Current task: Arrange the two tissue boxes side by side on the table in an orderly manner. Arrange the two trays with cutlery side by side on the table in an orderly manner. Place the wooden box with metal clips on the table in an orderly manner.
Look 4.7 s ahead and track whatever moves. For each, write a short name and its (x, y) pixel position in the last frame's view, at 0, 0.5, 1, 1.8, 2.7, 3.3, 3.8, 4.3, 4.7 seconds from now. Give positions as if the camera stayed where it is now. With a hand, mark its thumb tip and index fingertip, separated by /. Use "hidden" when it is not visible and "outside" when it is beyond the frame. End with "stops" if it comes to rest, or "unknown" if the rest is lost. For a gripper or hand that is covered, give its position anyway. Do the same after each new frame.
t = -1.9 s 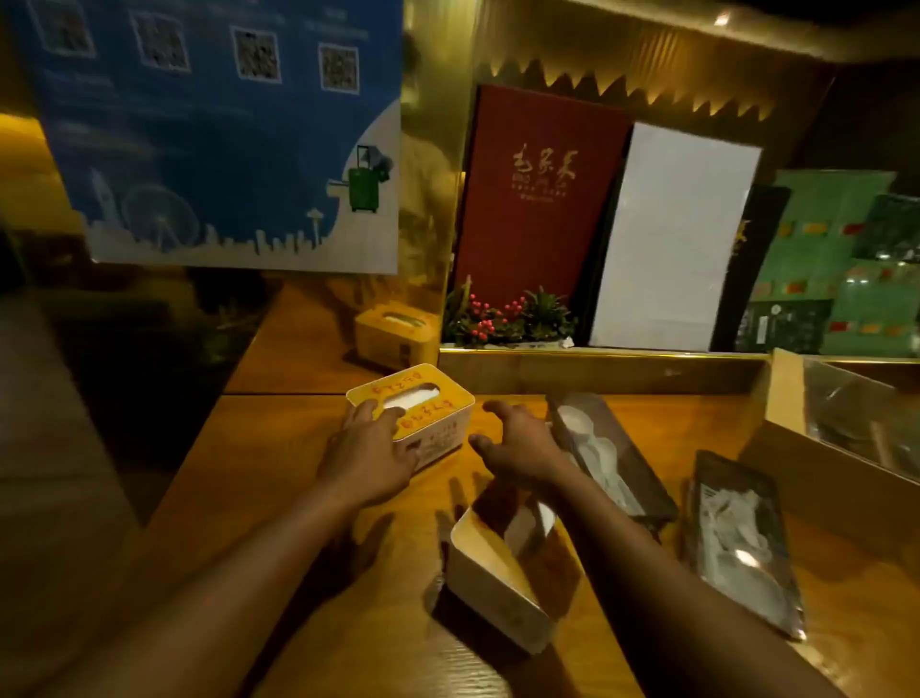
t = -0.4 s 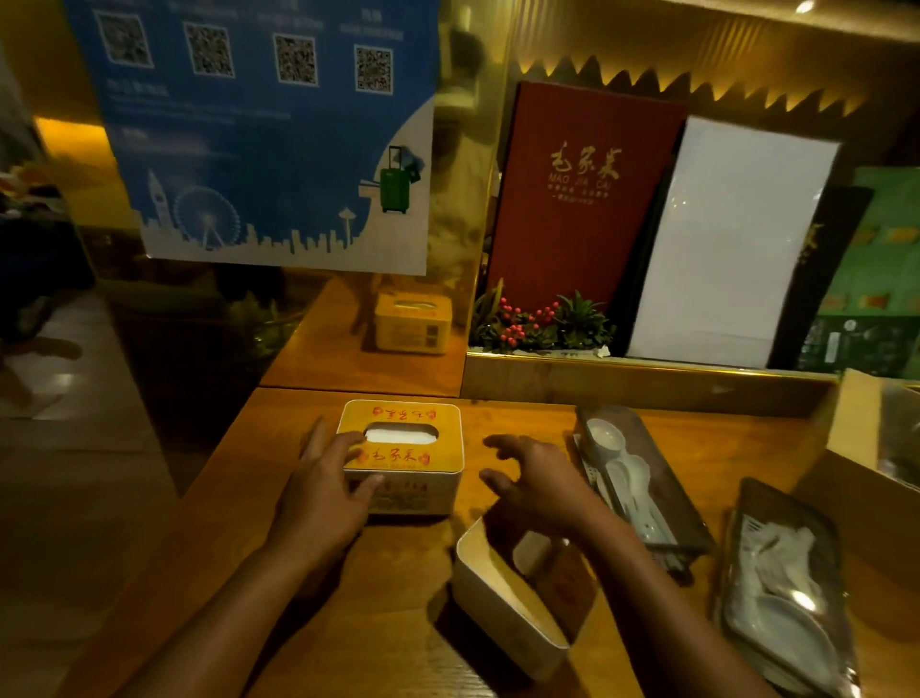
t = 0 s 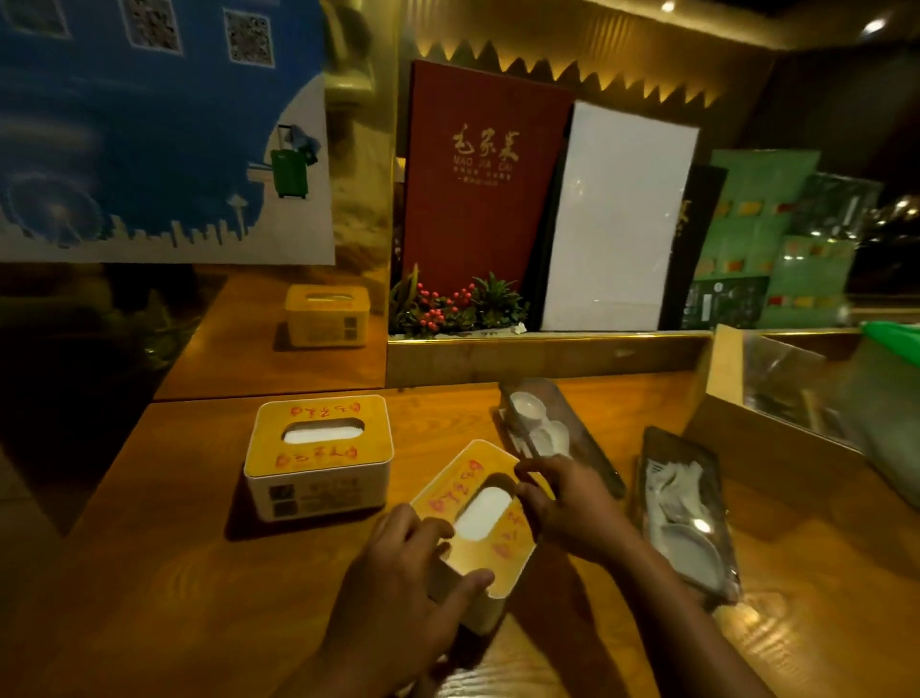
yellow-topped tissue box: (474, 530) (478, 492) (471, 491) (441, 485) stops
clear cutlery tray with spoons and a dish: (686, 514) (686, 514) (686, 514) (676, 518) (678, 488) (643, 473) (629, 477) stops
wooden box with clear lid and metal tongs: (776, 410) (776, 410) (776, 410) (776, 410) (776, 410) (776, 410) (778, 415) (751, 407) (746, 403)
left hand: (495, 582)/(462, 532) (458, 537)/(419, 459) (538, 528)/(522, 467) (697, 565)/(660, 506) (738, 550)/(697, 501) (706, 516)/(664, 486) (905, 455)/(843, 409) (816, 436)/(758, 396) (768, 426)/(759, 386)
right hand: (515, 480)/(515, 464) (522, 509)/(539, 469) (582, 504)/(588, 440) (637, 496)/(628, 440) (752, 555)/(721, 489) (739, 531)/(706, 469) (852, 394)/(845, 374) (849, 398)/(848, 378) (837, 400)/(840, 377)

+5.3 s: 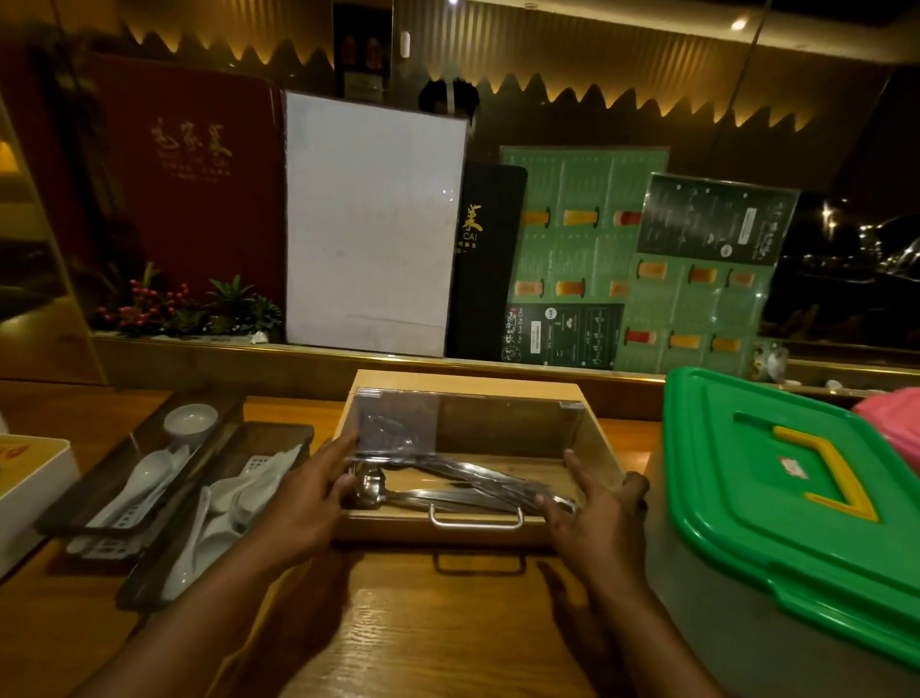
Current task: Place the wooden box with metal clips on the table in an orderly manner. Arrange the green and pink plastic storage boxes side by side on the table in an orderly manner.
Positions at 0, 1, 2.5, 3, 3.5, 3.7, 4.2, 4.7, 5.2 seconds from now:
storage box with green lid: (791, 518) (791, 518) (793, 481) (780, 483) stops
storage box with pink lid: (891, 425) (891, 425) (891, 425) outside outside outside outside outside outside
left hand: (352, 474)/(357, 423) (429, 577)/(413, 490) (881, 539)/(752, 462) (874, 542)/(778, 470) outside outside outside outside outside
right hand: (542, 496)/(574, 450) (893, 653)/outside outside/(893, 490) outside outside outside outside outside outside

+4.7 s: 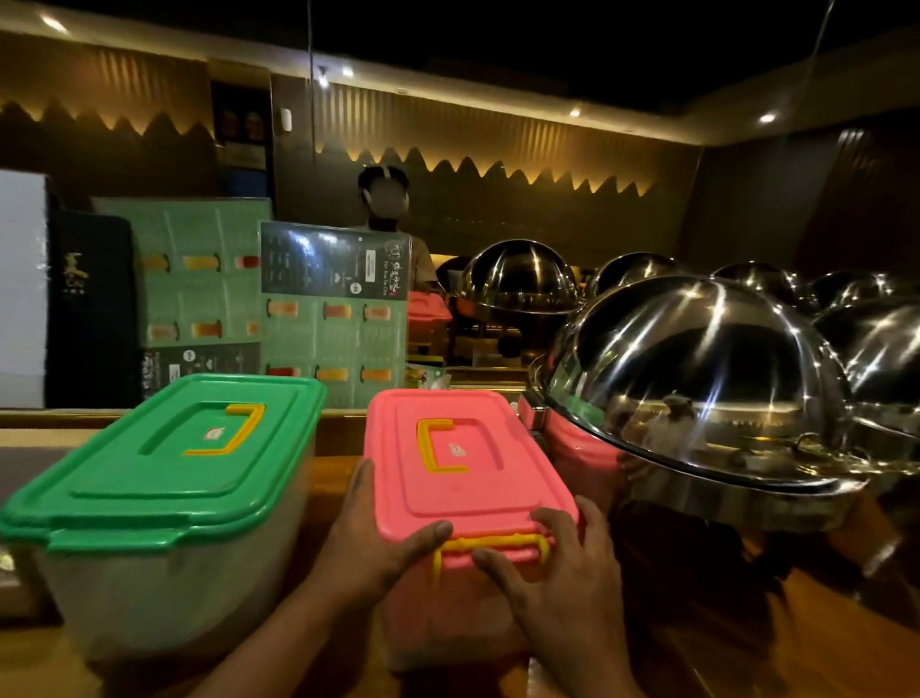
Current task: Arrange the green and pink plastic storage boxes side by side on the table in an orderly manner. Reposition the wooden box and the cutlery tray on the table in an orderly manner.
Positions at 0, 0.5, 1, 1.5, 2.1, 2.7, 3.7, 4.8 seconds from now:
wooden box with clear lid and metal tongs: (22, 496) (22, 496) (22, 496) (22, 496) (22, 496) (22, 496) (22, 496) outside
storage box with green lid: (170, 504) (170, 504) (170, 504) (170, 504) (170, 504) (213, 496) (298, 484) (374, 472)
storage box with pink lid: (463, 504) (466, 484) (464, 476) (459, 469) (457, 462) stops
left hand: (449, 528)/(405, 450) (452, 497)/(414, 429) (446, 484)/(412, 424) (445, 485)/(408, 425) (247, 480)/(242, 429) (114, 572)/(119, 456) (203, 538)/(194, 438) outside
right hand: (480, 562)/(527, 518) (477, 523)/(524, 490) (477, 502)/(521, 478) (471, 497)/(521, 477) (286, 509)/(314, 480) (210, 535)/(273, 487) (306, 515)/(347, 488) outside

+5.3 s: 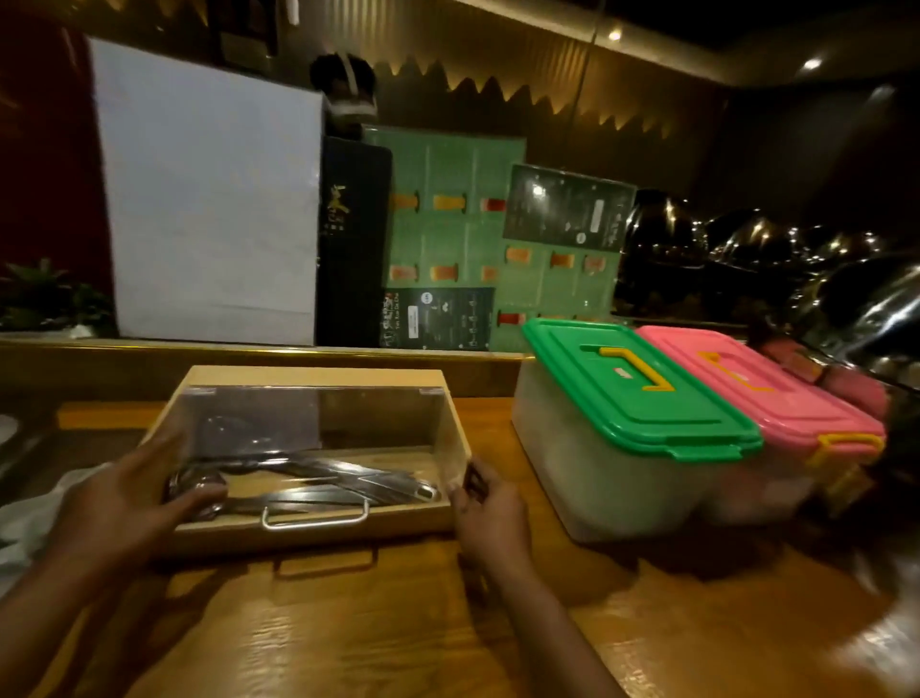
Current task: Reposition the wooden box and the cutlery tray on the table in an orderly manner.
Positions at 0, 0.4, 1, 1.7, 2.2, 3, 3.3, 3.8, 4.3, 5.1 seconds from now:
clear cutlery tray with spoons and a dish: (43, 511) (43, 511) (43, 511) (43, 511) (43, 511) outside outside (109, 514) (199, 492) (232, 490)
wooden box with clear lid and metal tongs: (309, 458) (372, 470) (413, 467) (431, 463) (445, 460) stops
left hand: (214, 498)/(174, 439) (280, 507)/(255, 448) (328, 506)/(310, 439) (343, 500)/(324, 438) (342, 498)/(328, 430) outside outside (161, 550)/(162, 474) (215, 530)/(210, 459) (217, 523)/(209, 459)
right hand: (454, 482)/(473, 451) (524, 493)/(535, 468) (555, 492)/(567, 454) (570, 489)/(576, 454) (572, 490)/(577, 460) outside (10, 652)/(43, 551) (165, 609)/(196, 523) (221, 574)/(247, 496) (220, 610)/(257, 517)

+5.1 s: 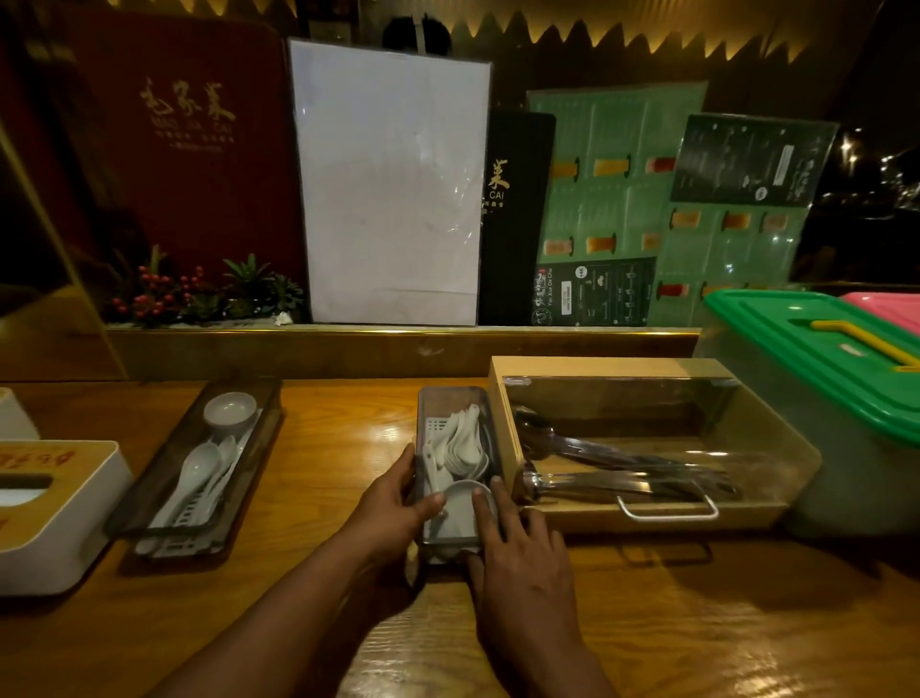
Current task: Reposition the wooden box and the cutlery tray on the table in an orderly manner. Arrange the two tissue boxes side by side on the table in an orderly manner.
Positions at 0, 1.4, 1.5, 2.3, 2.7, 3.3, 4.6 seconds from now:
clear cutlery tray with spoons and a small cup: (201, 468) (246, 474) (272, 474) (369, 471) (377, 468) (377, 469) (384, 465)
left hand: (443, 497)/(430, 438) (219, 481)/(207, 436) (248, 487)/(234, 434) (341, 479)/(331, 432) (354, 477)/(343, 434) (353, 480)/(344, 439) outside
right hand: (459, 576)/(479, 493) (237, 547)/(257, 487) (256, 554)/(284, 499) (355, 559)/(379, 496) (366, 548)/(390, 485) (364, 549)/(383, 488) outside/(65, 494)

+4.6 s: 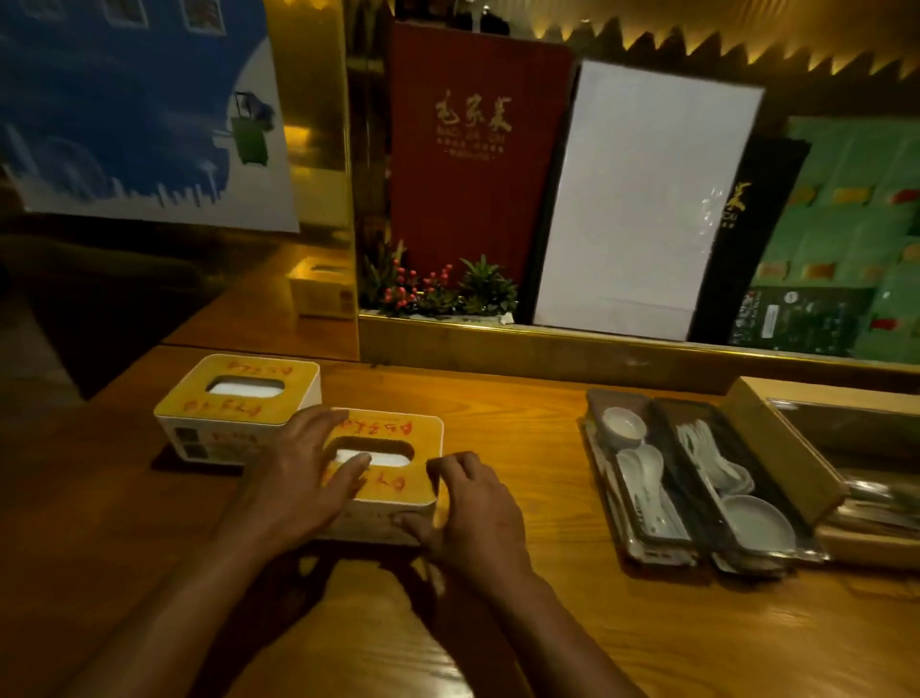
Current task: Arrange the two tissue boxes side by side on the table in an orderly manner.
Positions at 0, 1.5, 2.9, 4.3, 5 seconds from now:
yellow-topped tissue box: (239, 406) (239, 406) (309, 418) (445, 406) (446, 406)
yellow-topped tissue box: (377, 472) (538, 411) (547, 406) stops
left hand: (370, 453)/(346, 409) (528, 406)/(499, 370) (276, 428)/(238, 368) (412, 387)/(396, 352) (414, 388)/(397, 353)
right hand: (398, 518)/(427, 467) (572, 432)/(587, 410) (328, 422)/(339, 382) (458, 423)/(482, 400) (469, 419)/(481, 400)

